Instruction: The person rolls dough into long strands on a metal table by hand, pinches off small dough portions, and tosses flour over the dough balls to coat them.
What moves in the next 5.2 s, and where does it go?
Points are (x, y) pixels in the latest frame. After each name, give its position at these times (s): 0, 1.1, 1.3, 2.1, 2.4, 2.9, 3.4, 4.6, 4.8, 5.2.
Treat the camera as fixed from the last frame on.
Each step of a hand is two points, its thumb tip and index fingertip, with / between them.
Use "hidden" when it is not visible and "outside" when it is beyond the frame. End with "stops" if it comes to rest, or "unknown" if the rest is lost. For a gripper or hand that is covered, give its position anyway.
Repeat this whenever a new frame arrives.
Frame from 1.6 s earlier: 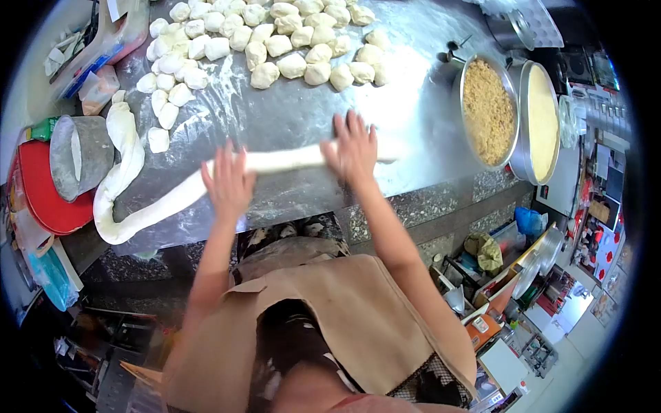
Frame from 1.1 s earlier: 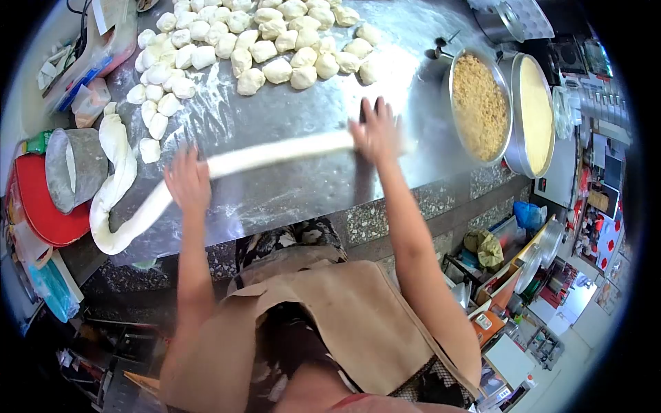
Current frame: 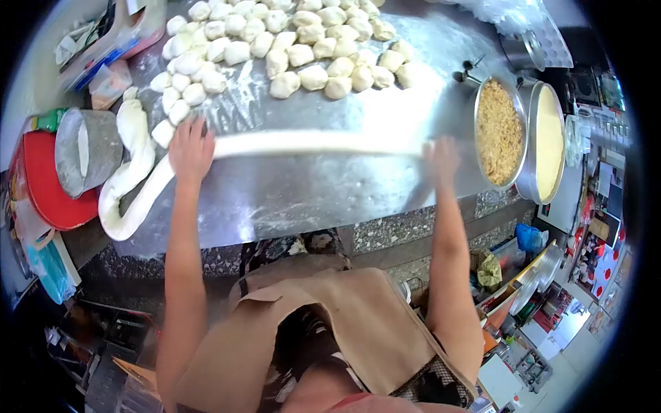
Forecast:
long white dough strand: (222, 147) (181, 192) (199, 173) (261, 175) (229, 153) (201, 173) (157, 239) (251, 215) (207, 223) (173, 209)
left hand: (209, 137)/(202, 117) (155, 190)/(150, 169) (158, 193)/(152, 171) (231, 169)/(226, 147) (195, 186)/(187, 164) (211, 179)/(203, 156) (153, 255)/(163, 252) (316, 215)/(310, 197) (284, 215)/(279, 198) (257, 217)/(249, 186)
right hand: (425, 142)/(436, 145) (335, 190)/(346, 166) (358, 108)/(368, 93) (425, 147)/(438, 134) (428, 167)/(434, 151) (339, 167)/(336, 171) (289, 149)/(289, 150) (444, 166)/(437, 163) (454, 157)/(451, 151) (412, 147)/(411, 145)

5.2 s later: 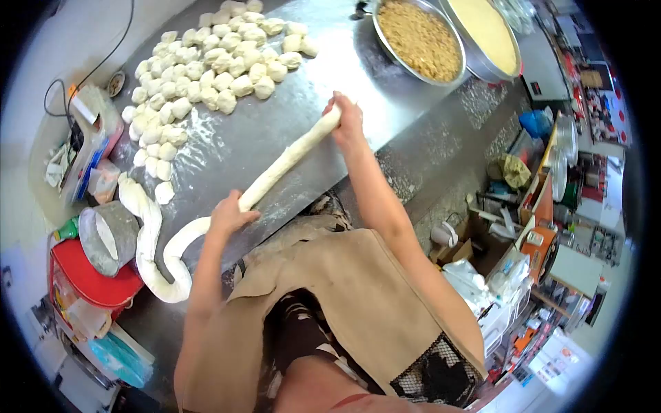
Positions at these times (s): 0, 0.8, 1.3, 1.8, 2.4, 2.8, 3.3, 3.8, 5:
long white dough strand: (186, 235) (174, 217) (165, 235) (164, 238) (165, 252) (164, 251) (166, 262) (168, 262) (161, 272)
left hand: (256, 216)/(239, 196) (319, 114)/(311, 106) (297, 109)/(287, 109) (299, 127)/(289, 120) (288, 148)/(271, 130) (286, 135)/(277, 128) (278, 151)/(262, 139) (281, 148)/(273, 143) (256, 151)/(246, 149)
right hand: (335, 94)/(335, 93) (300, 96)/(305, 95) (294, 137)/(287, 118) (276, 118)/(280, 109) (271, 139)/(272, 129) (261, 120)/(269, 118) (261, 147)/(258, 131) (268, 118)/(272, 113) (272, 107)/(274, 93)

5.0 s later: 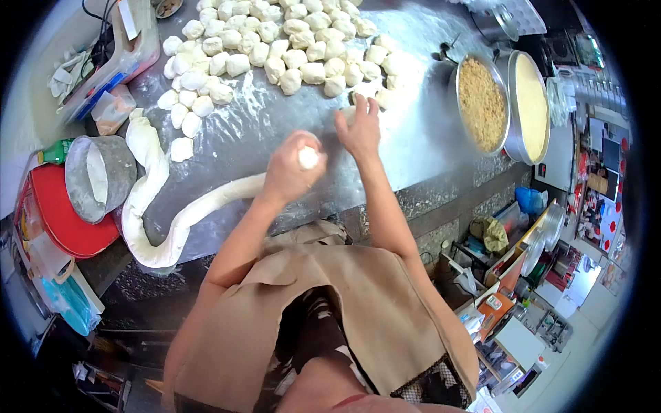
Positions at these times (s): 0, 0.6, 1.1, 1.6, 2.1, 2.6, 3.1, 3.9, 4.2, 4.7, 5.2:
long white dough strand: (170, 252) (161, 254) (149, 257) (146, 260) (144, 259) (143, 259) (141, 258) (138, 259) stops
left hand: (323, 158)/(314, 150) (307, 159)/(300, 143) (301, 158)/(289, 146) (293, 156)/(286, 147) (291, 168)/(279, 148) (285, 163)/(280, 153) (284, 166)/(272, 157) (256, 153)/(247, 150) (266, 179)/(252, 159) (277, 182)/(267, 178) (251, 183)/(238, 167)
right hand: (344, 113)/(352, 101) (282, 147)/(290, 136) (281, 171)/(281, 151) (277, 135)/(284, 132) (273, 169)/(273, 148) (266, 150)/(274, 148) (268, 177)/(265, 151) (280, 165)/(277, 136) (248, 174)/(251, 150) (274, 131)/(283, 116) (220, 178)/(224, 159)

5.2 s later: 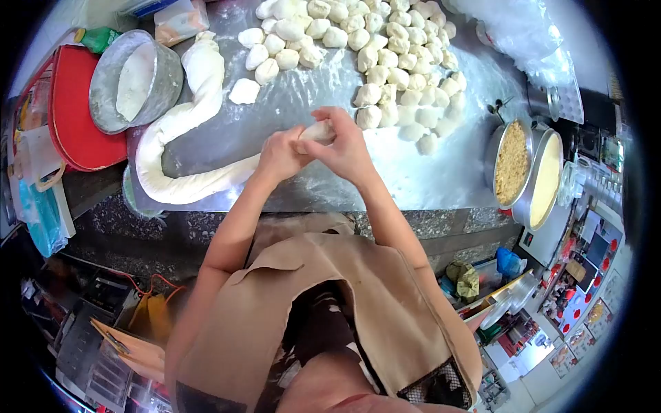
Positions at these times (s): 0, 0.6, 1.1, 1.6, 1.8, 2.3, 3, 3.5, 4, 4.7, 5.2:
long white dough strand: (155, 186) (152, 181) (239, 183) (327, 173) (290, 157) (251, 148) (292, 160) (322, 148) (335, 137) (318, 127) (286, 184)
left hand: (316, 154)/(308, 133) (307, 145)/(293, 136) (301, 202)/(315, 175) (299, 184)/(307, 153) (262, 180)/(249, 174) (187, 145)/(180, 142) (354, 172)/(353, 146) (299, 134)/(294, 114) (267, 108)/(262, 88) (269, 136)/(272, 110) (248, 214)/(250, 213)
right hand: (306, 136)/(316, 119) (317, 144)/(317, 122) (425, 206)/(425, 192) (348, 191)/(362, 168) (331, 127)/(351, 108) (330, 140)/(346, 122) (371, 176)/(392, 159) (414, 151)/(430, 140) (439, 143)/(447, 134) (431, 169)/(442, 166) (352, 149)/(347, 149)

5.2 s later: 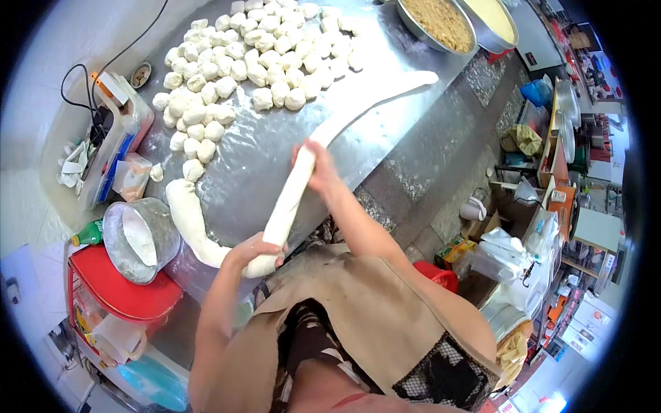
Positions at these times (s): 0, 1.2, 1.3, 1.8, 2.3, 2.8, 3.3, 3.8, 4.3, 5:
long white dough strand: (287, 206) (267, 219) (277, 210) (314, 188) (318, 193) (263, 225) (292, 190) (279, 194) (252, 210) (235, 216)
left hand: (279, 251)/(285, 249) (360, 155)/(345, 116) (372, 144)/(357, 115) (372, 166)/(355, 158) (333, 205)/(319, 197) (318, 182)/(299, 155) (410, 102)/(398, 90) (402, 98)/(392, 96) (372, 121)/(359, 108) (366, 106)/(350, 103)
right hand: (306, 139)/(305, 142) (377, 102)/(366, 102) (379, 99)/(374, 103) (415, 66)/(409, 67) (437, 58)/(435, 64) (375, 85)/(377, 88) (402, 93)/(400, 81) (379, 55)/(384, 51) (364, 107)/(364, 97) (352, 125)/(342, 109)

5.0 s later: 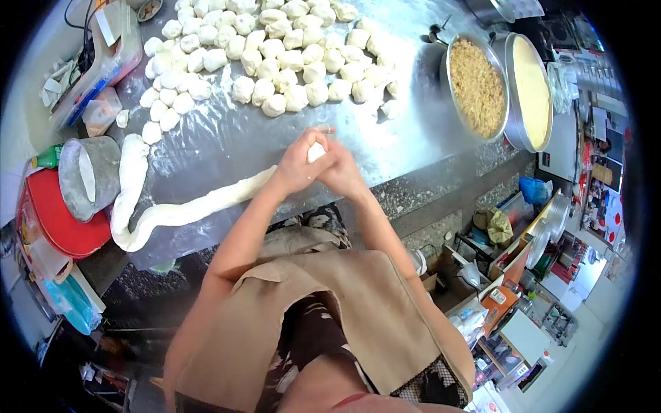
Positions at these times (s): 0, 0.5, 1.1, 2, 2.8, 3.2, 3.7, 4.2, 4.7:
long white dough strand: (160, 215) (152, 218) (144, 222) (137, 229) (132, 234) (130, 239) (126, 239) (126, 241) (117, 244)
left hand: (333, 157)/(321, 144) (315, 158)/(309, 148) (298, 177)/(285, 158) (275, 185)/(264, 163) (262, 179)/(255, 164) (251, 178)/(246, 167) (244, 179)/(234, 166) (240, 170)/(231, 161) (228, 192)/(213, 170)
right hand: (311, 168)/(312, 143) (302, 139)/(309, 138) (284, 171)/(290, 153) (259, 174)/(267, 153) (246, 187)/(247, 163) (225, 174)/(231, 160) (227, 184)/(230, 163) (215, 160)/(221, 153) (211, 191)/(208, 169)

